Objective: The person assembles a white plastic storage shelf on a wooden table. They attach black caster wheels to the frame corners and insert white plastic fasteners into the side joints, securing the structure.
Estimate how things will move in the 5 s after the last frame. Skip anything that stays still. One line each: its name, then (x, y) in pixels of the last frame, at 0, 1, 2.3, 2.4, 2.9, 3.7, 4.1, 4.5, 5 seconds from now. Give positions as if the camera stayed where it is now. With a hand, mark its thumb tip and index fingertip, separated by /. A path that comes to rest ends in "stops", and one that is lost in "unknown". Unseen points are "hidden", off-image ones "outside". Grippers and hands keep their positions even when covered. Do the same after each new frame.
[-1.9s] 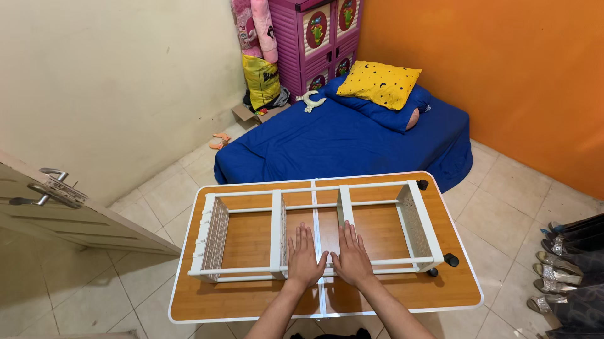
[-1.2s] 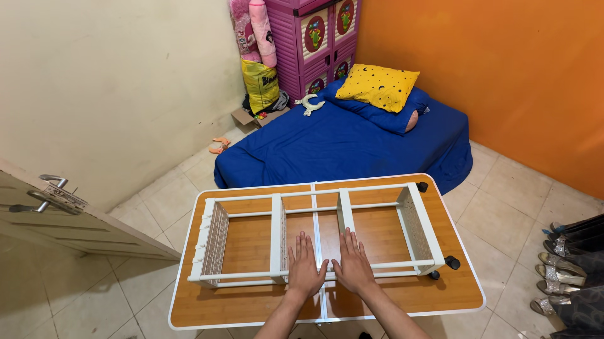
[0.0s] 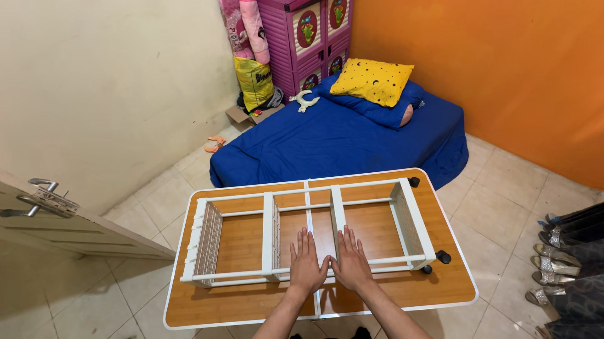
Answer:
left hand: (328, 256)/(307, 233) (369, 264)/(345, 240) (425, 260)/(413, 235) (437, 262)/(427, 237) (441, 262)/(437, 240) (438, 263)/(422, 232) (438, 260)/(417, 228) stops
right hand: (333, 257)/(342, 232) (372, 266)/(380, 239) (439, 263)/(444, 239) (447, 264)/(451, 240) (452, 263)/(446, 249) (438, 261)/(432, 255) (438, 258)/(430, 254) (438, 256)/(430, 250) (438, 259)/(433, 248)

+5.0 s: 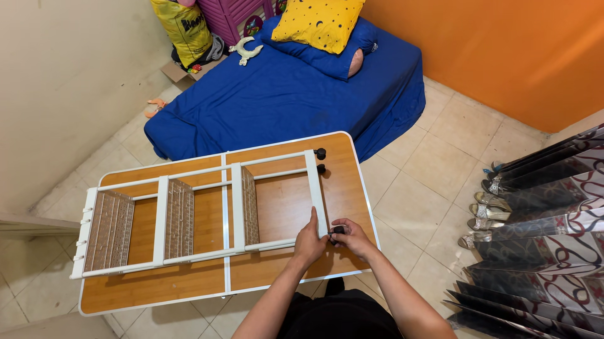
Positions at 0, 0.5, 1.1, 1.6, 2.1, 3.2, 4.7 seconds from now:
black caster wheel: (338, 230) (338, 226) (332, 219) (342, 209) (347, 213) hidden (345, 215)
left hand: (327, 238)/(310, 206) (330, 238)/(313, 205) (320, 239)/(306, 203) (325, 238)/(310, 202) (330, 237)/(314, 203) (328, 246)/(321, 211) (320, 185)/(311, 165)
right hand: (333, 235)/(332, 224) (336, 235)/(334, 220) (328, 226)/(338, 215) (339, 214)/(348, 205) (347, 219)/(352, 209) (329, 203)/(335, 196) (332, 171)/(335, 162)

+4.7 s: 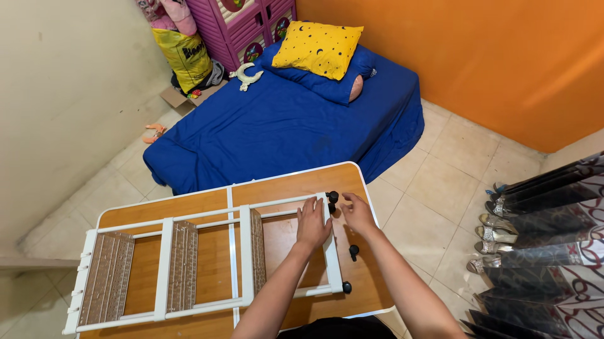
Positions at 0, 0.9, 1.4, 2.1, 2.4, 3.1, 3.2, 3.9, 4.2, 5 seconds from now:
black caster wheel: (333, 197) (335, 193) (336, 193) (340, 196) (342, 201) (334, 227) (332, 233) (335, 253) (336, 251) (338, 249)
left hand: (330, 221)/(319, 199) (329, 221)/(322, 196) (331, 221)/(322, 195) (332, 223)/(322, 196) (332, 223)/(322, 197) (325, 230)/(322, 225) (323, 235)/(321, 230) (327, 252)/(326, 243) (330, 256)/(328, 240) (333, 261)/(328, 233)
right hand: (342, 205)/(344, 194) (333, 200)/(334, 189) (332, 197)/(334, 190) (341, 204)/(341, 193) (340, 209)/(340, 198) (333, 233)/(334, 220) (331, 241)/(334, 227) (334, 261)/(336, 245) stops

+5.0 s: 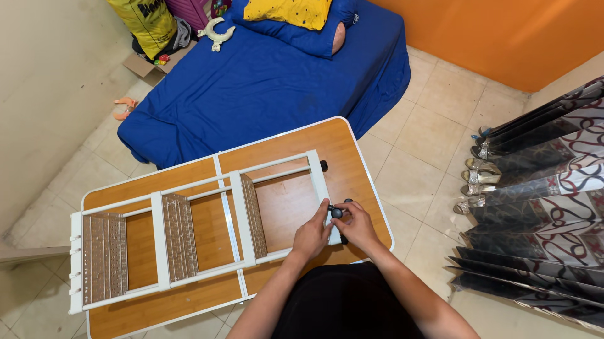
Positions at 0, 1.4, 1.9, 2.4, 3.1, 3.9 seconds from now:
black caster wheel: (336, 212) (360, 218) (353, 216) (360, 219) stops
left hand: (332, 224)/(325, 198) (329, 227)/(328, 203) (328, 228)/(328, 203) (326, 228)/(326, 205) (327, 256)/(328, 251) (343, 255)/(336, 249)
right hand: (334, 220)/(336, 207) (357, 225)/(363, 217) (352, 222)/(358, 214) (357, 228)/(358, 225) (349, 249)/(351, 244) (359, 244)/(351, 234)

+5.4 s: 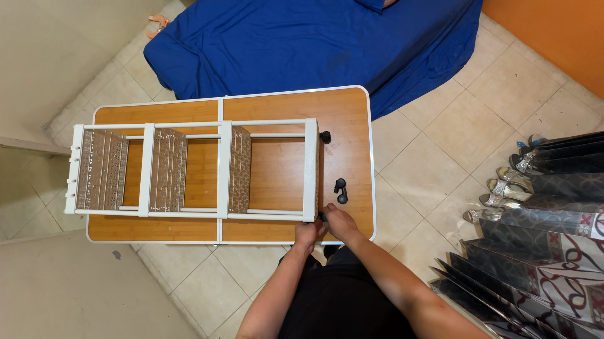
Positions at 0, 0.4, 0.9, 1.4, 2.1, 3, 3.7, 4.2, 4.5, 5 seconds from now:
white plastic storage shelf: (191, 171) (191, 172) (191, 171) (187, 170) (188, 168) (177, 169) stops
black caster wheel: (323, 217) (322, 218) (323, 218) (325, 217) (326, 217) (321, 214) (331, 181) (340, 171) (346, 175) (345, 179)
left hand: (320, 219)/(320, 217) (323, 217)/(321, 215) (324, 217)/(322, 215) (321, 213)/(317, 210) (321, 212)/(315, 212) (308, 224)/(303, 224) (320, 182)/(327, 169) (330, 172)/(330, 163) (334, 181)/(330, 178) (335, 185)/(332, 179)
right hand: (328, 225)/(324, 213) (328, 224)/(325, 216) (329, 223)/(326, 216) (327, 225)/(328, 217) (330, 224)/(329, 216) (321, 216)/(324, 208) (330, 185)/(340, 175) (340, 177)/(346, 169) (344, 183)/(350, 175) (342, 187)/(349, 178)

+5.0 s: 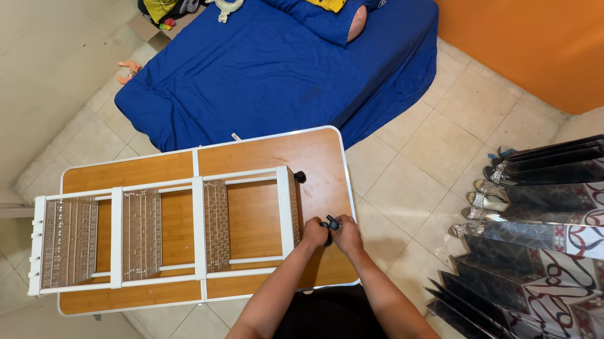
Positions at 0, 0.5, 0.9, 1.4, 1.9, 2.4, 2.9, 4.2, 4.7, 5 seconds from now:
white plastic storage shelf: (162, 232) (162, 232) (162, 232) (162, 232) (164, 234) (159, 238) (156, 247) (151, 256) stops
left hand: (324, 228)/(320, 220) (314, 220)/(312, 210) (291, 210)/(294, 196) (286, 187)/(287, 172) (293, 180)/(288, 160) (285, 187)/(281, 168) (278, 194)/(274, 175) (276, 205)/(271, 183) stops
right hand: (331, 230)/(337, 220) (325, 224)/(329, 211) (311, 221)/(312, 211) (305, 202)/(310, 196) (285, 211)/(297, 192) (278, 218)/(289, 198) (271, 225)/(281, 205) (282, 217)/(281, 208) (292, 202)/(291, 189) (286, 201)/(288, 187)

